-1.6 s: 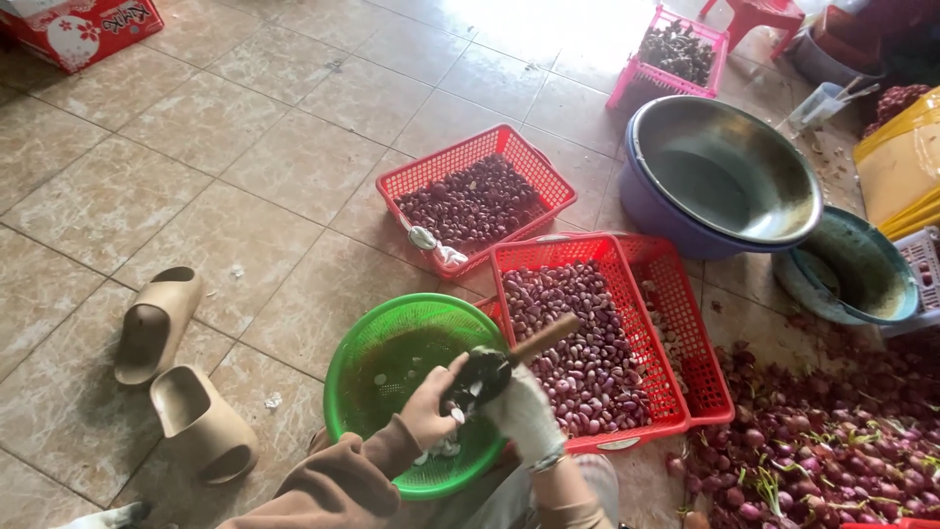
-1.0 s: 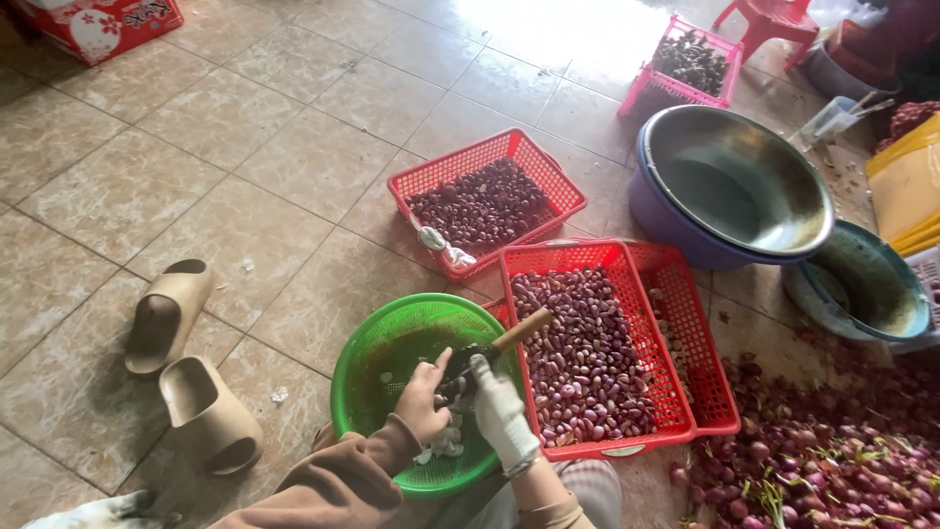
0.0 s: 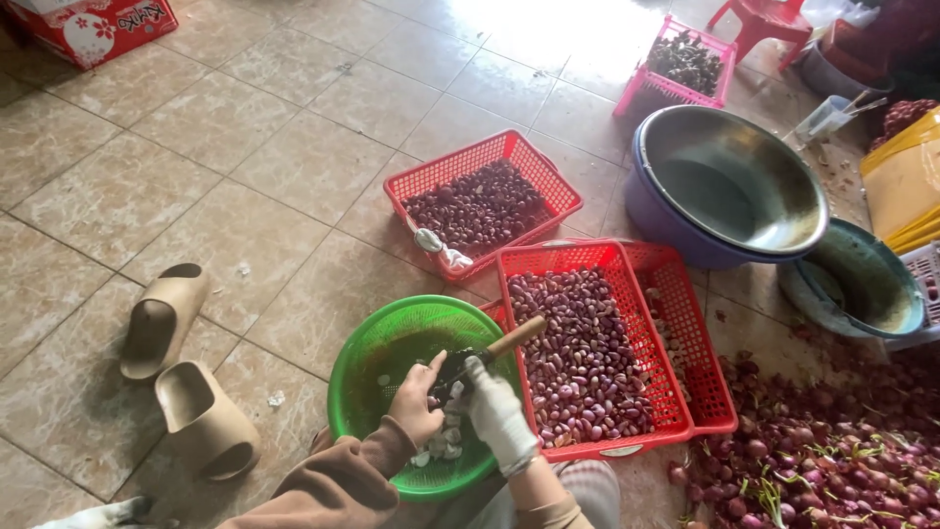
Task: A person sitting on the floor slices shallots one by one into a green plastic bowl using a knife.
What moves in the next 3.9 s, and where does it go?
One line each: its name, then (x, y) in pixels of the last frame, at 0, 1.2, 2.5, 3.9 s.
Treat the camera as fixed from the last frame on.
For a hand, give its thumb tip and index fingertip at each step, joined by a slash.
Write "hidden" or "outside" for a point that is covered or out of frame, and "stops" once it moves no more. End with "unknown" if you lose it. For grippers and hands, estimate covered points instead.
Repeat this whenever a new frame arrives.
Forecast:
black slicing knife with wooden handle: (480, 359) (442, 330) (486, 347) (480, 352)
left hand: (434, 412)/(446, 353) (409, 392)/(407, 336) (439, 404)/(448, 345) (431, 408)/(443, 349)
right hand: (475, 363)/(468, 374) (526, 361)/(540, 358) (475, 379)/(484, 355) (472, 361)/(466, 381)

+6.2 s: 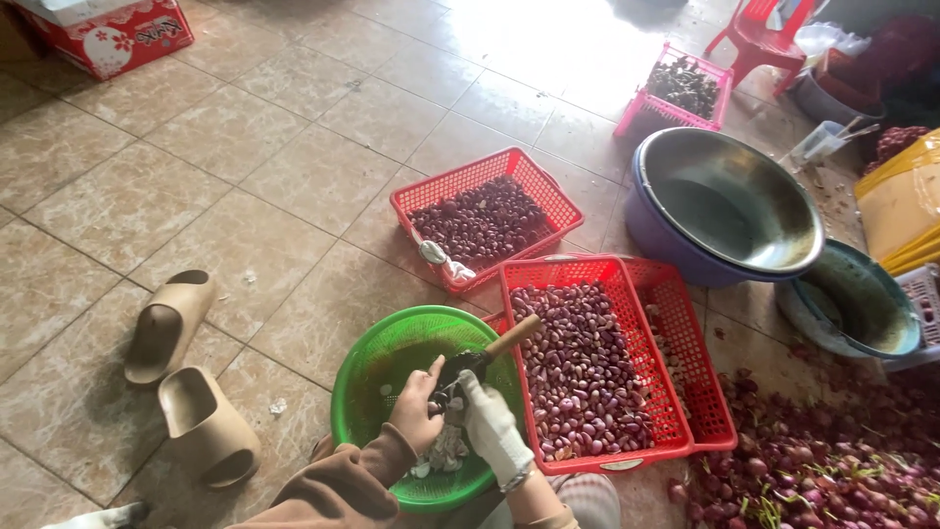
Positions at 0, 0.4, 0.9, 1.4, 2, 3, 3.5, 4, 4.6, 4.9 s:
black slicing knife with wooden handle: (479, 360) (484, 366) (476, 363) (463, 345) (491, 356) (516, 372) (518, 379) (513, 386) (494, 369) (481, 369)
left hand: (433, 417)/(445, 358) (435, 421)/(447, 363) (428, 420)/(438, 361) (424, 405)/(423, 348) (451, 413)/(453, 355) unknown
right hand: (476, 374)/(460, 381) (474, 379)/(468, 376) (463, 376)/(459, 402) (549, 322)/(546, 310) (535, 348)/(531, 329) (518, 378)/(501, 372) (518, 385)/(507, 387) (516, 391)/(500, 389) (479, 397)/(485, 378) (479, 383)/(466, 396)

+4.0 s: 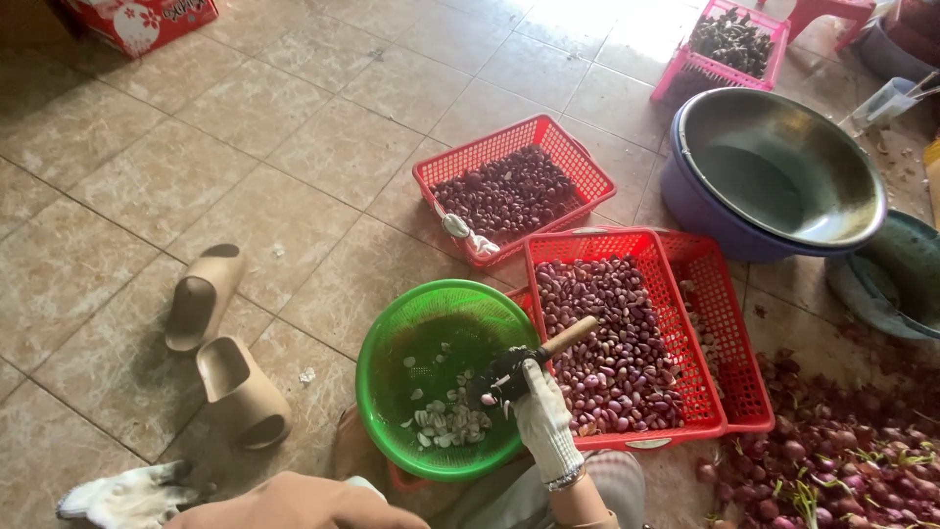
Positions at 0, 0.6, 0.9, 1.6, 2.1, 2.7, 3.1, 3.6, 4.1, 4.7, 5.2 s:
black slicing knife with wooden handle: (532, 359) (513, 342) (500, 342) (494, 338) (496, 344) (501, 348) (457, 309) (467, 316) (507, 358) (498, 347) (499, 348)
left hand: outside/(416, 526) (453, 401)/(476, 334) (452, 394)/(467, 337) (450, 396)/(460, 333) (448, 392)/(463, 339) (446, 401)/(467, 343) (423, 373)/(422, 314) (432, 381)/(432, 322) (461, 418)/(478, 355) (442, 396)/(462, 340) (443, 395)/(462, 340)
right hand: (534, 364)/(519, 362) (498, 369)/(505, 350) (498, 355)/(485, 368) (487, 345)/(475, 371) (489, 356)/(476, 379) (495, 353)/(490, 360) (506, 366)/(512, 333) (497, 394)/(495, 389) (477, 370)/(467, 356) (489, 354)/(481, 363) (488, 356)/(483, 357)

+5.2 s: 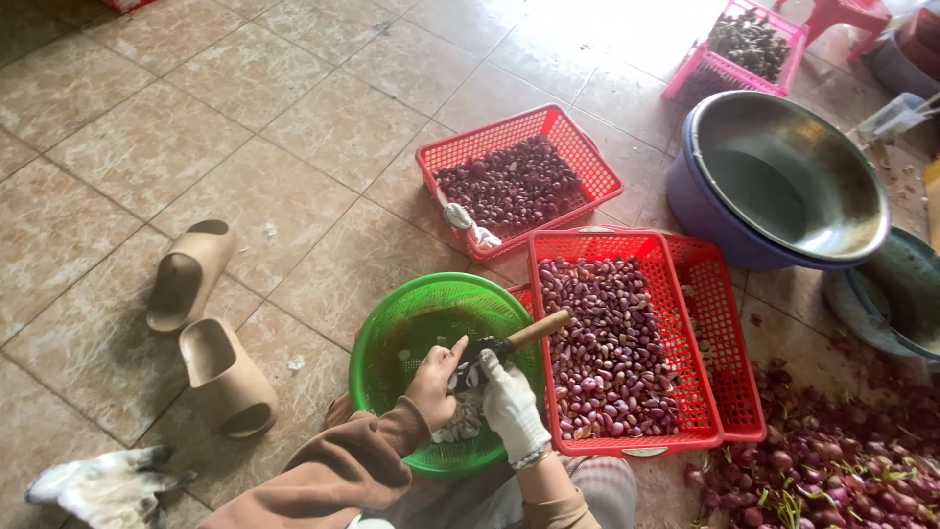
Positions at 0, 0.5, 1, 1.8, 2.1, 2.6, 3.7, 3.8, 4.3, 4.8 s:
black slicing knife with wooden handle: (502, 348) (474, 326) (476, 325) (496, 319) (529, 343) (515, 343) (500, 337) (501, 335) (489, 325) (473, 320)
left hand: (442, 393)/(465, 338) (420, 382)/(435, 327) (427, 386)/(438, 327) (450, 380)/(459, 323) (471, 400)/(492, 337) (448, 389)/(471, 333) (443, 390)/(464, 332) (440, 389)/(462, 330) (435, 379)/(449, 324) (428, 381)/(433, 324)
right hand: (492, 356)/(485, 356) (474, 385)/(497, 344) (585, 341)/(587, 337) (565, 339)/(567, 319) (532, 359)/(512, 340) (498, 375)/(498, 343) (494, 342)/(485, 344) (493, 342)/(481, 366) (485, 380)/(509, 339) (616, 345)/(613, 342)

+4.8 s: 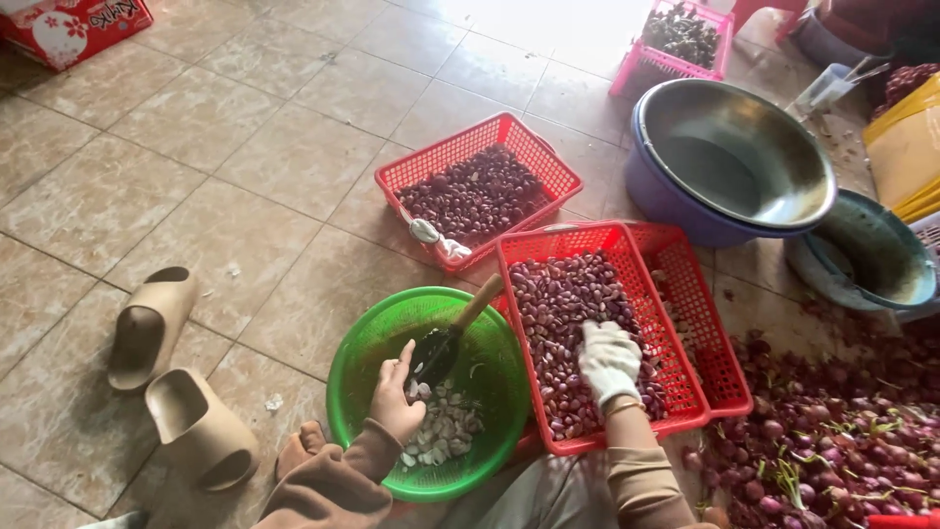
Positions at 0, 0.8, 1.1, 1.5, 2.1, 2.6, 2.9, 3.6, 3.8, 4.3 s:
black slicing knife with wooden handle: (451, 334) (474, 341) (472, 339) (478, 344) (486, 344) (481, 342) (483, 344) (462, 332) (460, 332) (448, 326)
left hand: (413, 401)/(412, 343) (432, 408)/(436, 347) (432, 408)/(435, 347) (436, 411)/(441, 349) (434, 406)/(443, 345) (431, 414)/(441, 348) (435, 411)/(444, 349) (421, 401)/(422, 337) (420, 402)/(422, 337) (417, 401)/(409, 338)
right hand: (595, 341)/(593, 338) (573, 346)/(569, 325) (551, 363)/(553, 347) (550, 354)/(547, 332) (476, 363)/(470, 376) (474, 359)/(466, 368) (474, 360)/(465, 363) (537, 411)/(551, 365) (558, 393)/(558, 372) (576, 372)/(568, 349)

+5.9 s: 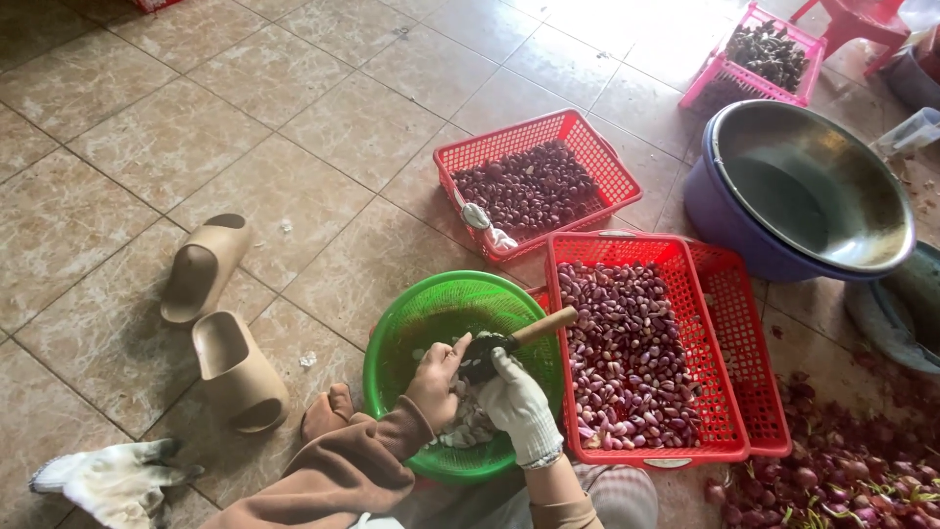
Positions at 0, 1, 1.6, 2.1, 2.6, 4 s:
black slicing knife with wooden handle: (507, 345) (482, 337) (492, 344) stops
left hand: (446, 388)/(467, 336) (433, 399)/(444, 337) (438, 393)/(451, 335) (434, 397)/(451, 335) (436, 396)/(450, 334) (436, 399)/(453, 344)
right hand: (499, 355)/(487, 342) (476, 362)/(479, 354) (479, 346)/(477, 351) (476, 355)/(475, 378) (480, 354)/(477, 359) (490, 381)/(484, 358)

